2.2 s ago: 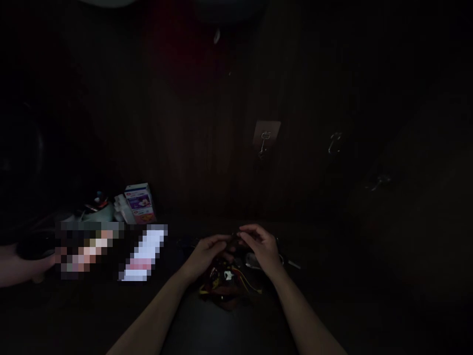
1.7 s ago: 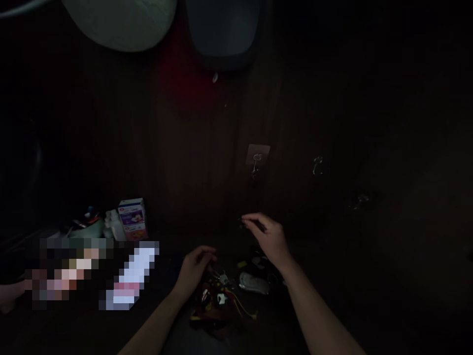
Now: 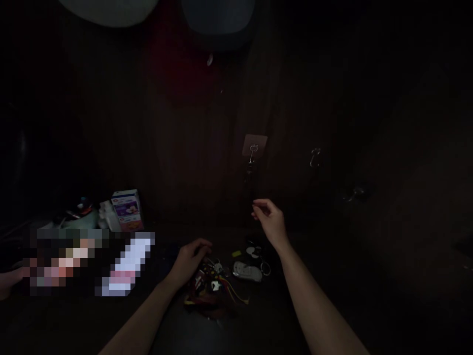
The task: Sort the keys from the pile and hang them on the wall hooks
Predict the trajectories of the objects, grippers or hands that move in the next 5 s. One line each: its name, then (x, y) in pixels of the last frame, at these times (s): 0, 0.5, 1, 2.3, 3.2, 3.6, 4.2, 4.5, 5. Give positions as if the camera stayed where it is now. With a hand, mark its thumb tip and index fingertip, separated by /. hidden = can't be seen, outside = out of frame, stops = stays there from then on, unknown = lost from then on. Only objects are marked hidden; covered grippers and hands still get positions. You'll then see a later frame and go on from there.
key with yellow tag: (237, 253) (237, 253) (237, 253) hidden hidden (219, 251) (242, 242) (265, 235) (305, 221)
left hand: (208, 247)/(212, 247) (208, 248)/(212, 247) (208, 248)/(211, 247) (215, 249)/(219, 250) (215, 249)/(219, 262) (220, 257)/(223, 251) (214, 251)/(220, 253) (214, 253)/(219, 256) (216, 254)/(220, 257)
right hand: (254, 206)/(254, 204) (247, 247)/(244, 249) (247, 250)/(244, 252) (225, 244)/(222, 243) (224, 247)/(221, 247) (224, 248)/(224, 250) (250, 232)/(249, 233) (274, 227)/(274, 228) (317, 215)/(318, 215)

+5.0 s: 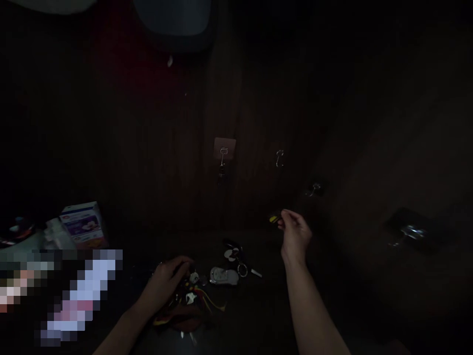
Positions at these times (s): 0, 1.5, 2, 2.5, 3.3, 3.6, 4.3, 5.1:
small dark keys on a ring: (222, 176) (222, 176) (222, 176) (224, 177) (226, 178) (229, 177) (236, 171) (223, 245)
key with yellow tag: (273, 219) (306, 205) stops
left hand: (190, 263)/(195, 265) (190, 263)/(195, 266) (189, 262)/(196, 265) (189, 261)/(196, 265) (188, 261)/(195, 266) (188, 261)/(195, 267) (188, 261)/(196, 267) (220, 250)/(223, 242)
right hand: (283, 212)/(284, 212) (290, 208)/(291, 210) (262, 194)/(262, 193) (217, 178)/(228, 168) (229, 174)/(229, 172) (231, 172)/(232, 170) (239, 170)/(245, 167) (224, 247)/(225, 244)

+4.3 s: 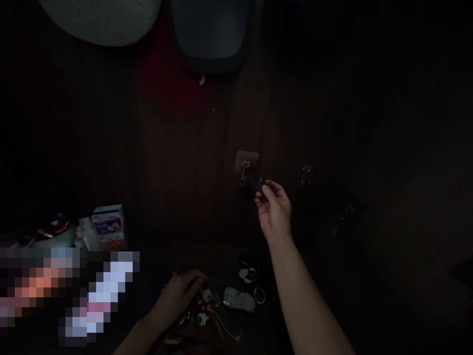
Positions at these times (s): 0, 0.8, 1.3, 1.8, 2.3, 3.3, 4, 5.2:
small dark keys on a ring: (259, 186) (242, 266) (328, 229) (337, 224) (341, 226) (341, 226) (341, 226) hidden
small dark key: hidden hidden hidden hidden hidden (225, 281) (230, 285) (340, 224)
left hand: (203, 277)/(210, 284) (240, 272)/(242, 262) (238, 282)/(235, 283) (238, 284)/(235, 288) (233, 280)/(233, 275) (223, 278)/(224, 270) (227, 283)/(231, 281) (231, 288)/(233, 296)
right hand: (264, 186)/(269, 183) (244, 269)/(244, 265) (325, 231)/(327, 230) (336, 222)/(336, 223) (293, 242)/(290, 241) (228, 287)/(218, 270) (232, 279)/(230, 285) (337, 219)/(338, 225)

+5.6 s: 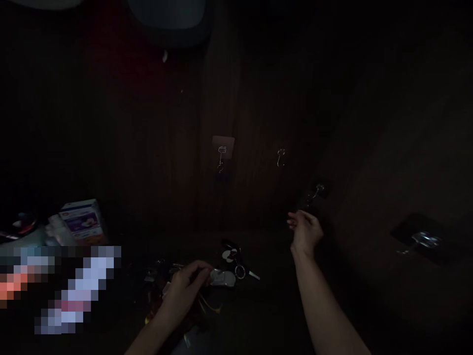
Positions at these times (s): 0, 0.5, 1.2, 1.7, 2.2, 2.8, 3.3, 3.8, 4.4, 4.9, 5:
dull metal keys on a ring: hidden hidden hidden hidden (172, 268) (190, 255) (209, 261) (210, 265) (207, 267) (209, 264) (208, 263)
left hand: (209, 268)/(213, 274) (178, 246)/(179, 240) (146, 267)/(155, 258) (163, 272)/(164, 280) (172, 261)/(180, 262) (191, 245)/(191, 248) (208, 255)/(209, 256) (205, 265)/(206, 250) (204, 270)/(206, 257) (203, 265)/(203, 261) (202, 264)/(202, 260)
right hand: (296, 212)/(298, 213) (224, 248)/(224, 250) (202, 276)/(199, 277) (212, 266)/(208, 267) (212, 267)/(207, 264) (213, 260)/(209, 253) (214, 259)/(211, 261) (217, 254)/(214, 259) (213, 257)/(213, 266) (217, 252)/(221, 266) (217, 252)/(220, 266)

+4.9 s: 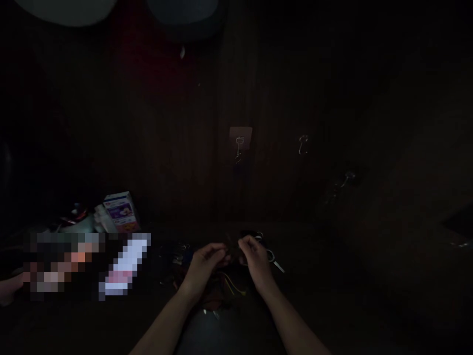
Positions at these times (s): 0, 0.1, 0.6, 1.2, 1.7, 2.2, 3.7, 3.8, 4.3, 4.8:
dull metal keys on a ring: (233, 248) (232, 247) (232, 245) (288, 215) (333, 191) (330, 193) (327, 199) stops
left hand: (227, 250)/(226, 247) (225, 249)/(225, 246) (221, 245)/(223, 242) (227, 256)/(232, 251) (231, 259)/(237, 258) (229, 262)/(237, 263) (198, 248)/(199, 246) (201, 251)/(201, 248) (202, 243)/(204, 245) (206, 242)/(207, 244)
right hand: (239, 239)/(243, 252) (239, 239)/(243, 253) (243, 238)/(245, 249) (295, 207)/(293, 211) (341, 184)/(338, 190) (337, 186)/(337, 194) (240, 242)/(242, 247) (239, 242)/(242, 247) (241, 241)/(243, 246) (257, 232)/(259, 239)

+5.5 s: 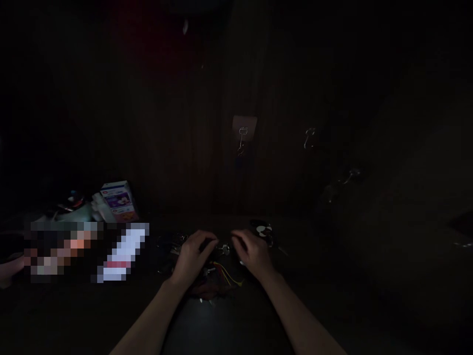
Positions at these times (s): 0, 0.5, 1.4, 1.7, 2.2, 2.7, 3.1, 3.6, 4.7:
slim silver key: hidden hidden (234, 243) (229, 245) (228, 239) (237, 235) (239, 235) (243, 234) (336, 188)
keys with dark blue fob: (167, 248) (167, 248) (167, 248) (167, 248) (167, 248) (167, 248) (169, 247) (194, 239) (195, 238)
left hand: (215, 241)/(217, 242) (219, 247)/(223, 246) (227, 256)/(229, 247) (226, 254)/(225, 246) (216, 243)/(221, 241) (160, 277)/(167, 271) (166, 242)/(168, 246) (192, 225)/(191, 227) (188, 231)/(192, 230)
right hand: (237, 239)/(232, 235) (227, 247)/(226, 250) (240, 236)/(238, 239) (235, 244)/(232, 246) (238, 238)/(237, 239) (239, 234)/(237, 236) (241, 234)/(240, 236) (247, 231)/(246, 232) (346, 181)/(344, 185)

